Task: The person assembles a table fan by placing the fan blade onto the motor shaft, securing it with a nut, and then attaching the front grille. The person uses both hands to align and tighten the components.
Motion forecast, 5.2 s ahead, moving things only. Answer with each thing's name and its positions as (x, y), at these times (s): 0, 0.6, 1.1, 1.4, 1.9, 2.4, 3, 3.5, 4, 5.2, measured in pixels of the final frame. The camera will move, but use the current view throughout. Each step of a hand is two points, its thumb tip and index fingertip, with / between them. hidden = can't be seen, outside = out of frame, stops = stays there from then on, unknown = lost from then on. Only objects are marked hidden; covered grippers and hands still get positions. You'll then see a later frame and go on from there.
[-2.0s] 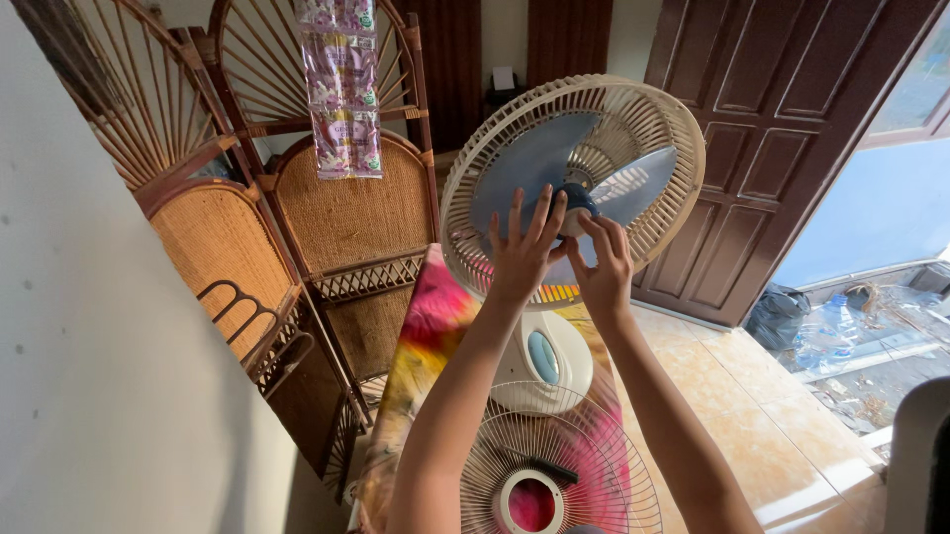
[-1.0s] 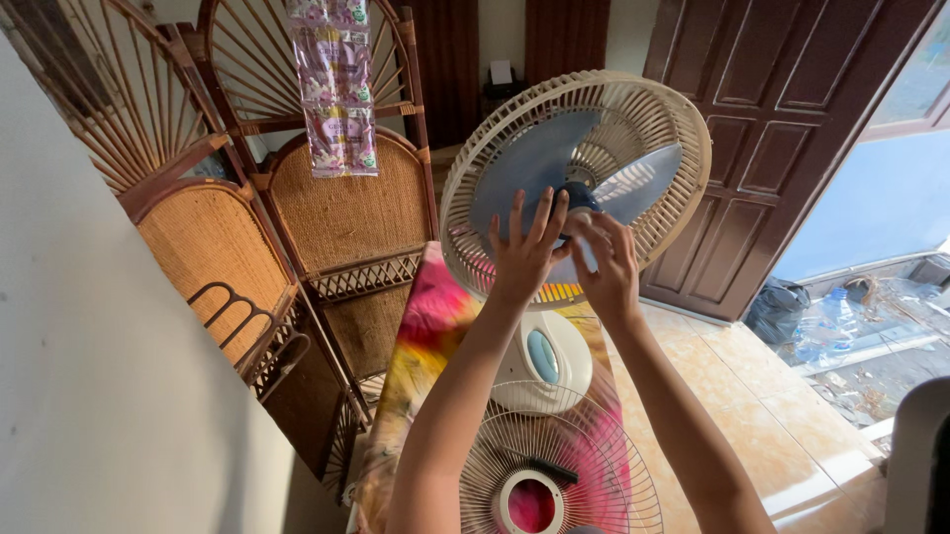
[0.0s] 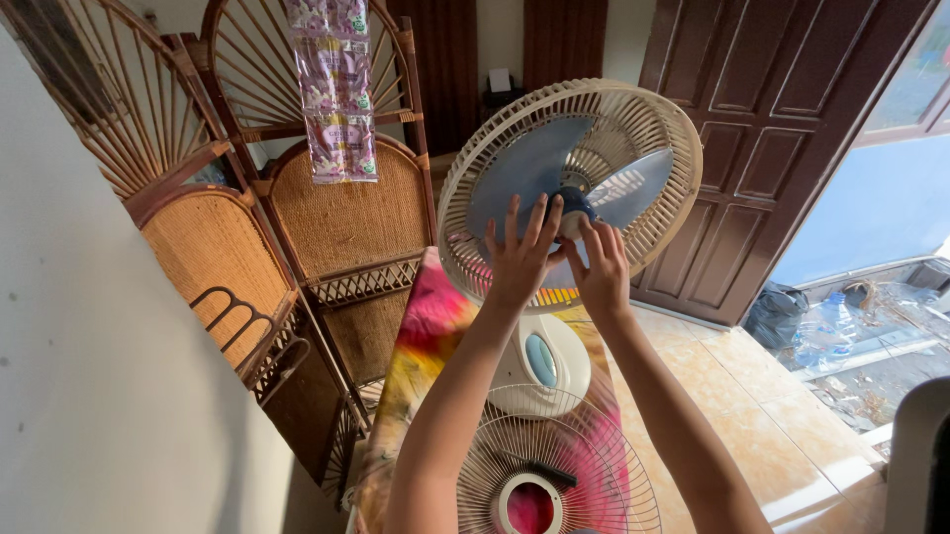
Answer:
round white blade nut: (574, 224) (573, 222) (571, 226) (571, 226) (561, 225) (565, 226) (560, 229) (559, 219) (552, 230) (548, 222)
left hand: (568, 238)/(559, 200) (566, 242)/(558, 201) (567, 243)/(553, 198) (572, 242)/(531, 212) (563, 238)/(547, 220) (571, 226)/(547, 224) (570, 228)/(539, 227) (561, 214)/(544, 231) (561, 223)/(530, 234) (560, 217)/(535, 231)
right hand: (569, 240)/(580, 221) (573, 247)/(589, 223) (695, 200)/(670, 190) (690, 223)/(668, 211) (652, 228)/(667, 217) (656, 227)/(667, 222) (658, 227)/(666, 224) (659, 225)/(667, 229) (654, 229)/(663, 231) (664, 225)/(669, 227)

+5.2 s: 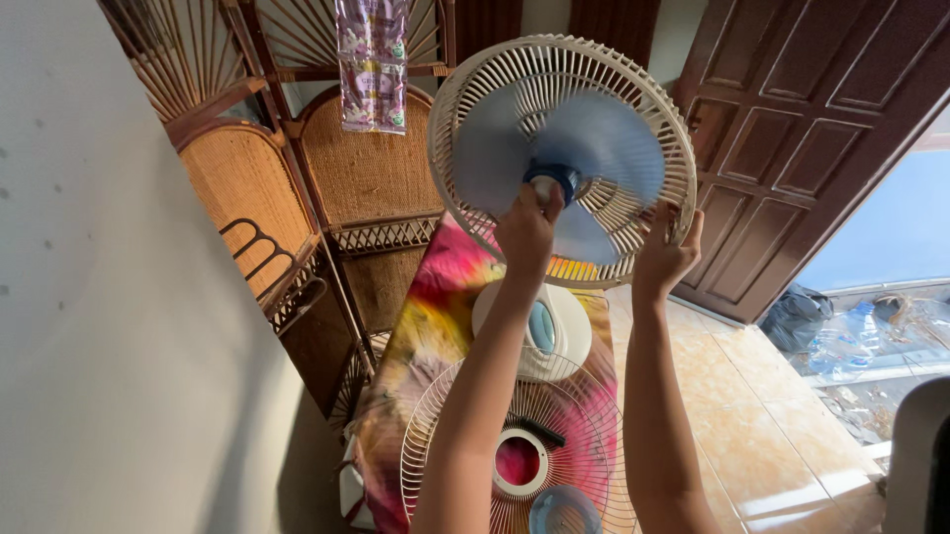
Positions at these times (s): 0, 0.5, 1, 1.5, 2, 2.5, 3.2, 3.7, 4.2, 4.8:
blue fan blade: (555, 165) (554, 163) (562, 166) (562, 161) (535, 176) stops
small blue plastic bowl: (564, 513) (564, 513) (564, 513) (564, 513) (564, 513) (564, 513) (560, 528) (548, 499) (489, 403) (489, 403)
black-handled screwdriver: (537, 430) (537, 430) (537, 430) (537, 430) (537, 430) (522, 418) (562, 439) (560, 449) (528, 347) (477, 387)
left hand: (560, 185)/(534, 198) (566, 187)/(539, 195) (571, 192)/(544, 195) (566, 180)/(542, 191) (520, 273)/(511, 269) (497, 424)/(499, 394) outside/(564, 519) (530, 458)/(526, 451) (452, 300)/(451, 297) (462, 313)/(470, 322)
right hand: (663, 202)/(669, 204) (672, 190)/(724, 171) (643, 184)/(666, 177) (644, 179)/(665, 181) (628, 246)/(646, 216) (529, 432)/(526, 404) (560, 460)/(566, 442) (571, 472)/(575, 457) (536, 355)/(544, 359) (490, 388)/(497, 363)

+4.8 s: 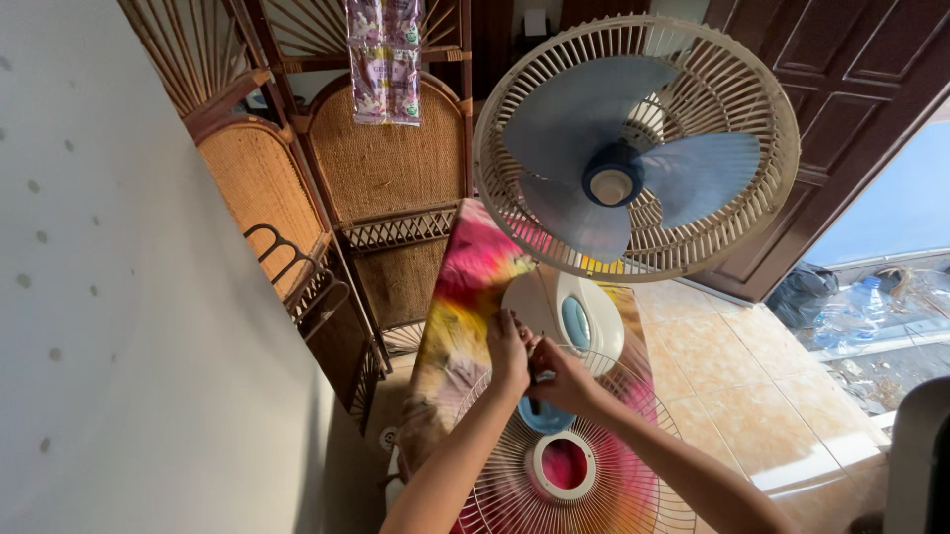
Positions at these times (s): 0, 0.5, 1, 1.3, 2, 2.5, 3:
black-handled screwdriver: (533, 389) (516, 405) (511, 421) (510, 422) (523, 420) (513, 351) (502, 276)
left hand: (505, 309)/(514, 318) (478, 341)/(488, 352) (483, 354)/(493, 362) (482, 357)/(492, 365) (498, 348)/(506, 358) (510, 287)/(513, 282) (508, 215)/(510, 221)
right hand: (535, 385)/(540, 358) (537, 253)/(569, 222) (553, 260)/(562, 226) (551, 282)/(544, 254) (546, 291)/(541, 260) (645, 287)/(674, 272) (695, 264)/(691, 252)

